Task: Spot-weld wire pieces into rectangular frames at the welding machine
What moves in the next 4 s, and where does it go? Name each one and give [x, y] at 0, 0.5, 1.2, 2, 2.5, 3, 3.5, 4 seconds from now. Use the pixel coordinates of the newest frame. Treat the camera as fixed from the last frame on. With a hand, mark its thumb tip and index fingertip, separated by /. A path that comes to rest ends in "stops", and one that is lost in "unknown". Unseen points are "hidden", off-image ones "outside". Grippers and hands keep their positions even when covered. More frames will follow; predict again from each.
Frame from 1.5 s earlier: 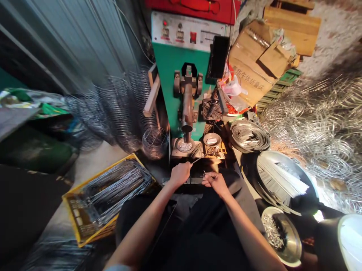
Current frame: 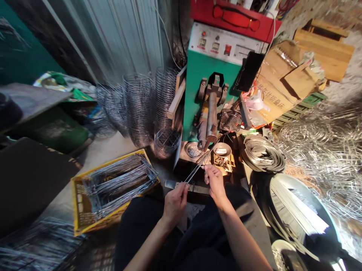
rectangular wire frame: [199, 164] [197, 161] [196, 158] [200, 156] [200, 154] [176, 171] [60, 193] hidden
small metal pin: [203, 167] [203, 162] [203, 158] [207, 155] [207, 152] hidden hidden hidden
left hand: [187, 187]/[189, 191] [187, 181]/[190, 184] [188, 175]/[189, 181] [190, 167]/[190, 174] [191, 163]/[191, 170] [173, 180]/[173, 185] [57, 200]/[72, 201] unknown
right hand: [205, 166]/[204, 170] [205, 161]/[205, 166] [204, 157]/[205, 161] [208, 154]/[209, 160] [210, 152]/[210, 159] [205, 191]/[207, 193] [231, 194]/[232, 191] [231, 195]/[232, 194]

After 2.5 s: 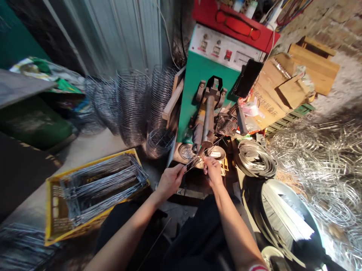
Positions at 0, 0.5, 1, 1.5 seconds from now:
rectangular wire frame: [195, 160] [169, 177] [29, 199] hidden
left hand: [185, 169]/[184, 176] [165, 186]/[165, 192] [25, 208]/[45, 208] unknown
right hand: [205, 158]/[205, 165] [198, 198]/[200, 200] [224, 201]/[225, 198] [225, 202]/[225, 201]

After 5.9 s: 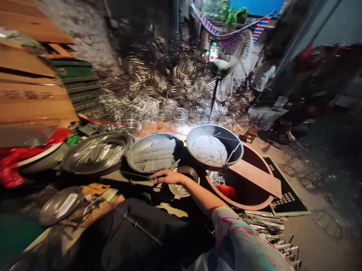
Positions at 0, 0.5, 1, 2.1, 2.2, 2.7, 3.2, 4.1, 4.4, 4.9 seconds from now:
straight wire rod: [140, 175] [121, 208] [112, 218] [67, 259] outside outside outside outside outside outside
right hand: [154, 183]/[149, 180] [145, 214]/[133, 202] [136, 230]/[125, 211] outside/[77, 257] outside outside outside outside outside outside

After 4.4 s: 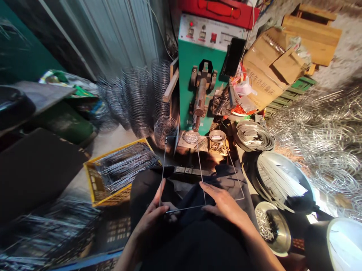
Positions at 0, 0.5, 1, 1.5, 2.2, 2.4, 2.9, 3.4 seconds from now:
rectangular wire frame: [200, 172] [200, 169] [199, 166] [199, 165] [193, 125] [191, 118] [189, 112] [191, 114]
straight wire rod: [201, 175] [201, 172] [201, 168] [202, 168] [193, 121] [190, 113] stops
left hand: [170, 206]/[170, 185] [169, 205]/[162, 184] [168, 202]/[160, 180] [168, 200]/[160, 178] [171, 147]/[169, 134] [170, 137]/[164, 125] [170, 130]/[165, 121] [170, 130]/[169, 121]
right hand: [206, 208]/[199, 183] [207, 208]/[199, 182] [206, 204]/[199, 179] [206, 201]/[200, 177] [198, 148]/[200, 133] [200, 135]/[201, 125] [199, 128]/[200, 123] [209, 121]/[213, 115]

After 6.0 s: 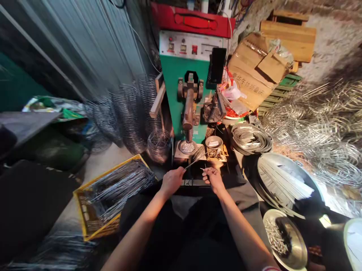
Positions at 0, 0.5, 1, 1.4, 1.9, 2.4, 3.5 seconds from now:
rectangular wire frame: [191, 163] [187, 156] [185, 150] stops
small metal pin: [202, 169] [190, 157] [188, 153] [188, 150] [187, 147] [187, 144] hidden
left hand: [184, 171]/[183, 176] [176, 173]/[178, 178] [174, 170]/[175, 175] [174, 167]/[176, 171] [174, 163]/[176, 168] [173, 161]/[175, 166] [175, 152]/[177, 157]
right hand: [204, 168]/[205, 171] [191, 157]/[191, 161] [189, 152]/[191, 157] [188, 148]/[191, 154] [188, 145]/[190, 150] [188, 144]/[189, 148] [197, 147]/[201, 154]

